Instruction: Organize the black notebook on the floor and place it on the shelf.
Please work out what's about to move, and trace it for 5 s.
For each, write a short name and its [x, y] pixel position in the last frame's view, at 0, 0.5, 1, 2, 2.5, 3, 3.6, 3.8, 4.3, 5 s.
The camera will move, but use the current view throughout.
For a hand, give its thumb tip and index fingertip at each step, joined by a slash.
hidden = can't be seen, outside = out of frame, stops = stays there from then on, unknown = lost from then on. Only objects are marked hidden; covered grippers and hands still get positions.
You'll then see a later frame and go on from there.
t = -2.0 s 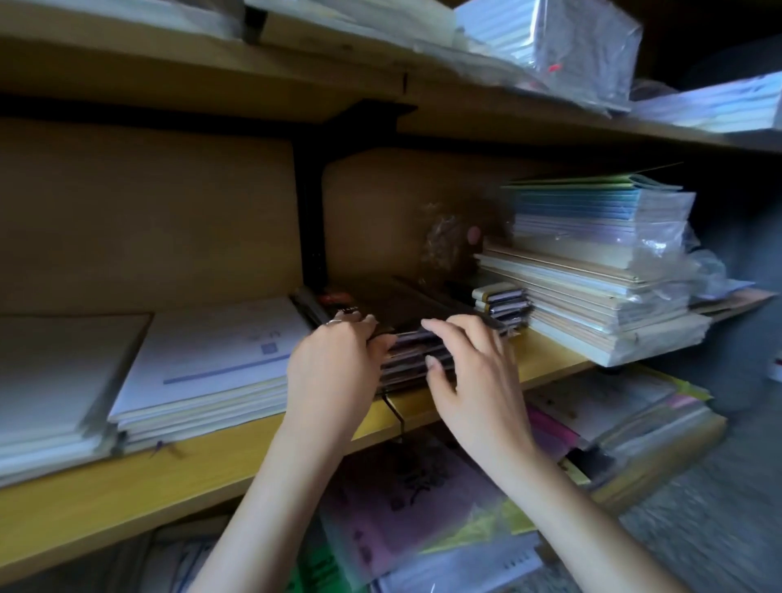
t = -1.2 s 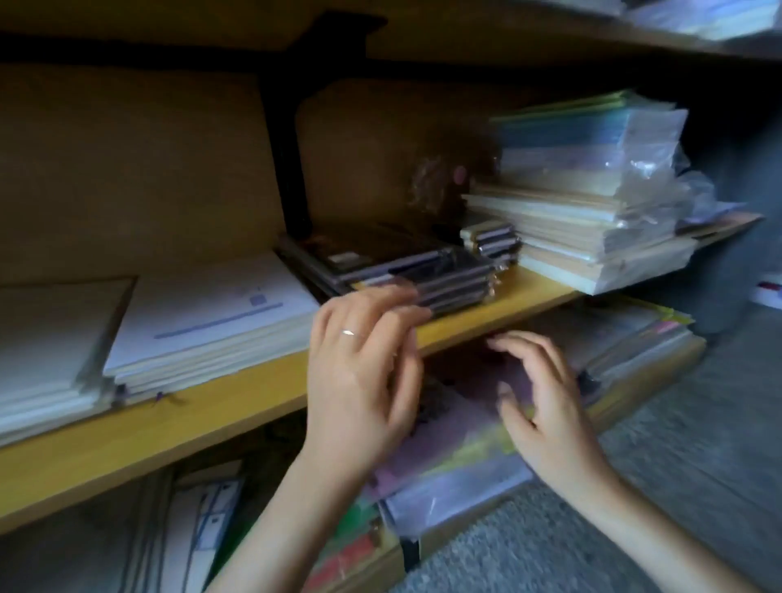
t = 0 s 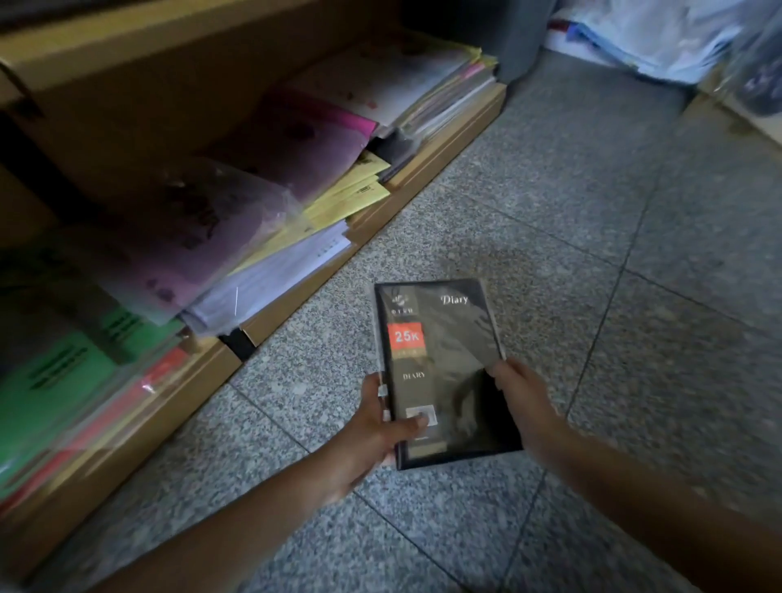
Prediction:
black diary in plastic wrap: [445, 370] [345, 201] hidden outside outside stops
left hand: [432, 421]/[409, 385] [348, 292]/[302, 210] outside outside outside outside outside outside outside outside
right hand: [490, 367]/[483, 376] [445, 246]/[459, 185] outside outside outside outside outside outside outside outside

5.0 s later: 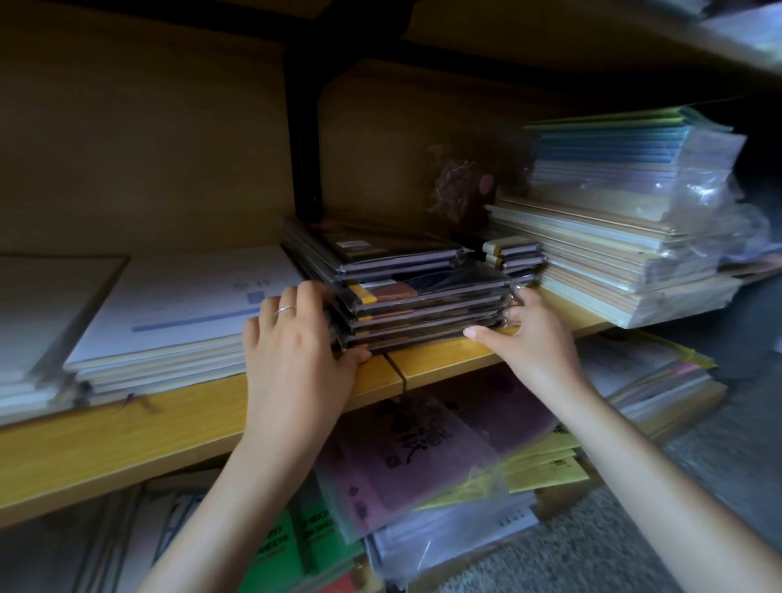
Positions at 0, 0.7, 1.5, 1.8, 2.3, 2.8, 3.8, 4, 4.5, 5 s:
stack of black wrapped notebooks: [418, 306] [410, 309] [417, 308] [418, 306] [418, 301] [393, 305] [393, 305] [409, 301] [420, 301] [418, 303]
left hand: [367, 351]/[329, 296] [362, 313]/[345, 284] [356, 388]/[361, 305] [382, 359]/[328, 279] [379, 333]/[346, 272] [339, 262]/[327, 264] [386, 299]/[324, 227] [382, 295]/[320, 226] [373, 307]/[300, 261] [373, 295]/[332, 276]
right hand: [465, 327]/[519, 274] [462, 307]/[457, 280] [489, 284]/[488, 264] [484, 284]/[490, 248] [486, 280]/[480, 254] [420, 267]/[441, 231] [414, 276]/[437, 232] [446, 265]/[468, 224] [469, 301]/[494, 254] [469, 305]/[473, 267]

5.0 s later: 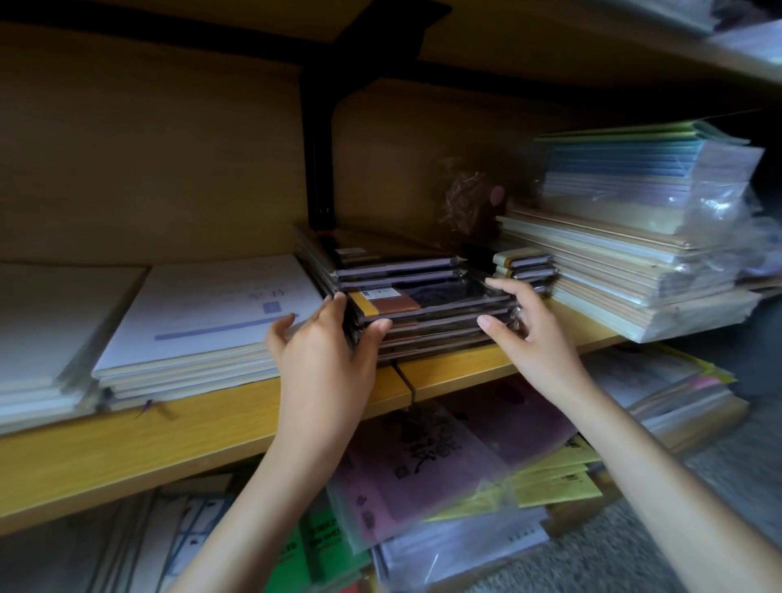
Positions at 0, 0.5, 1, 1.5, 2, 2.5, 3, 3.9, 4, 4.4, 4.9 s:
stack of black wrapped notebooks: [428, 315] [433, 316] [425, 316] [401, 324] stops
left hand: [383, 308]/[343, 288] [394, 305]/[360, 300] [386, 333]/[336, 295] [262, 372]/[241, 317] [116, 387]/[111, 332] [108, 395]/[99, 339] [49, 401]/[109, 369] [89, 486]/[112, 374] [85, 488]/[108, 374] [112, 467]/[105, 366] [122, 420]/[141, 350]
right hand: [479, 317]/[483, 280] [485, 308]/[489, 279] [467, 326]/[485, 280] [395, 345]/[382, 311] [283, 378]/[288, 340] [317, 389]/[322, 331] [322, 432]/[321, 348] [328, 429]/[315, 357] [331, 428]/[315, 357] [332, 434]/[308, 364] [333, 434]/[303, 364]

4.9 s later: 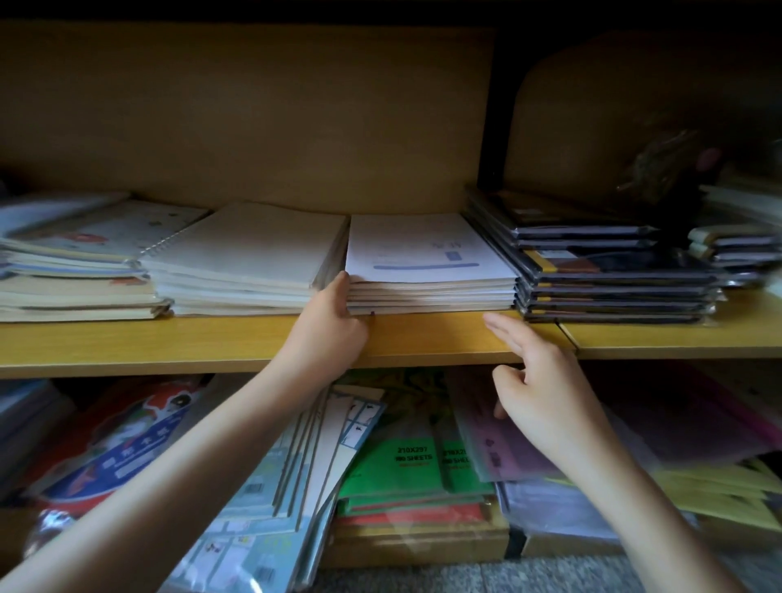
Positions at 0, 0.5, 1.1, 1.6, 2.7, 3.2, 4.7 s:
stack of grey spiral notebooks: [248, 254] [248, 254] [251, 252] [254, 251] [266, 247] stops
stack of tan kraft notebooks: [83, 297] [83, 297] [83, 297] [83, 297] [125, 307] [142, 311] [151, 311]
left hand: [352, 320]/[361, 274] [291, 311]/[307, 269] [190, 291]/[162, 238] [188, 281]/[152, 234] [14, 314]/outside [21, 310]/outside [19, 270]/[1, 284]
right hand: [500, 366]/[482, 304] [334, 322]/[337, 292] [290, 297]/[293, 280] [294, 278]/[306, 284] [130, 300]/[135, 257] [104, 324]/[162, 291] [93, 333]/[141, 297]

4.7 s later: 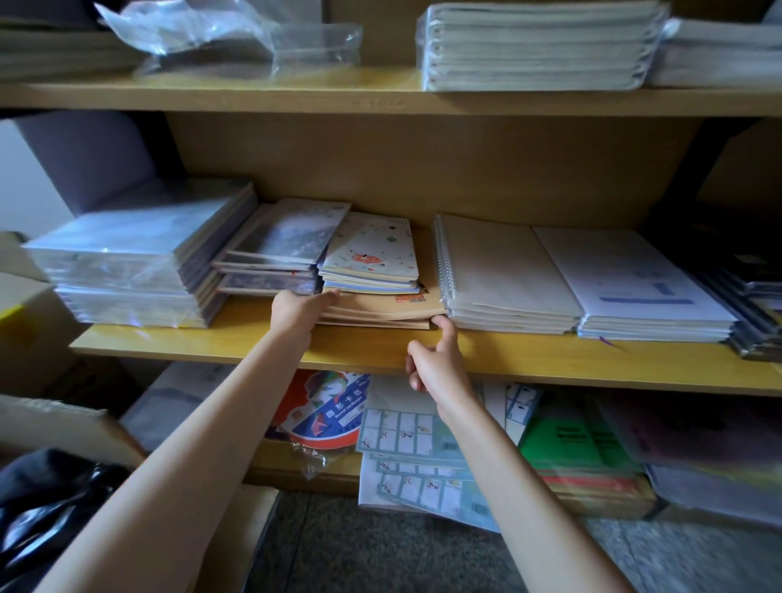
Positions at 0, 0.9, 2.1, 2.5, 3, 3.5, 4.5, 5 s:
left hand: [339, 289]/[312, 294] [341, 318]/[308, 287] [334, 309]/[310, 299] [333, 303]/[308, 298] [328, 300]/[306, 297] [341, 306]/[309, 300] [331, 308]/[312, 300] [328, 316]/[314, 303]
right hand: [413, 346]/[428, 315] [424, 337]/[440, 315] [426, 339]/[427, 325] [425, 339]/[440, 308] [408, 341]/[436, 309] [415, 343]/[427, 315] [439, 336]/[435, 332] [435, 331]/[431, 312]

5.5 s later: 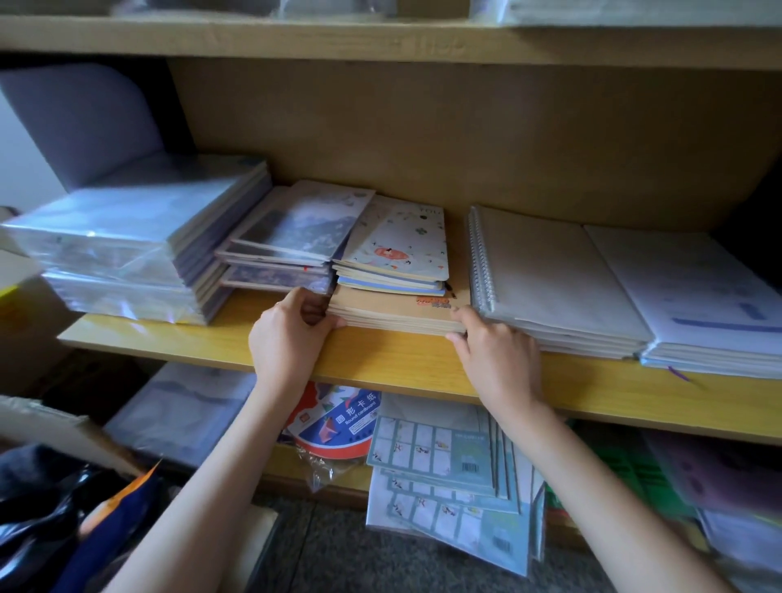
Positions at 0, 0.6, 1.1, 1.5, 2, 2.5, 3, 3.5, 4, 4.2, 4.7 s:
stack of tan kraft notebooks: [397, 312] [416, 323] [410, 323] [397, 313] [385, 295] stops
left hand: [342, 312]/[321, 301] [353, 315]/[327, 308] [349, 314]/[325, 309] [344, 311]/[321, 303] [345, 317]/[322, 301] [375, 307]/[362, 278] [368, 317]/[349, 265] [362, 325]/[353, 278] [372, 326]/[365, 260] [377, 307]/[389, 245] [337, 314]/[325, 267]
right hand: [449, 344]/[458, 321] [440, 365]/[458, 325] [433, 360]/[466, 321] [435, 366]/[464, 321] [434, 345]/[427, 338] [397, 322]/[395, 280] [398, 320]/[425, 266] [404, 317]/[438, 263] [392, 330]/[433, 264] [398, 332]/[431, 263] [390, 318]/[400, 262]

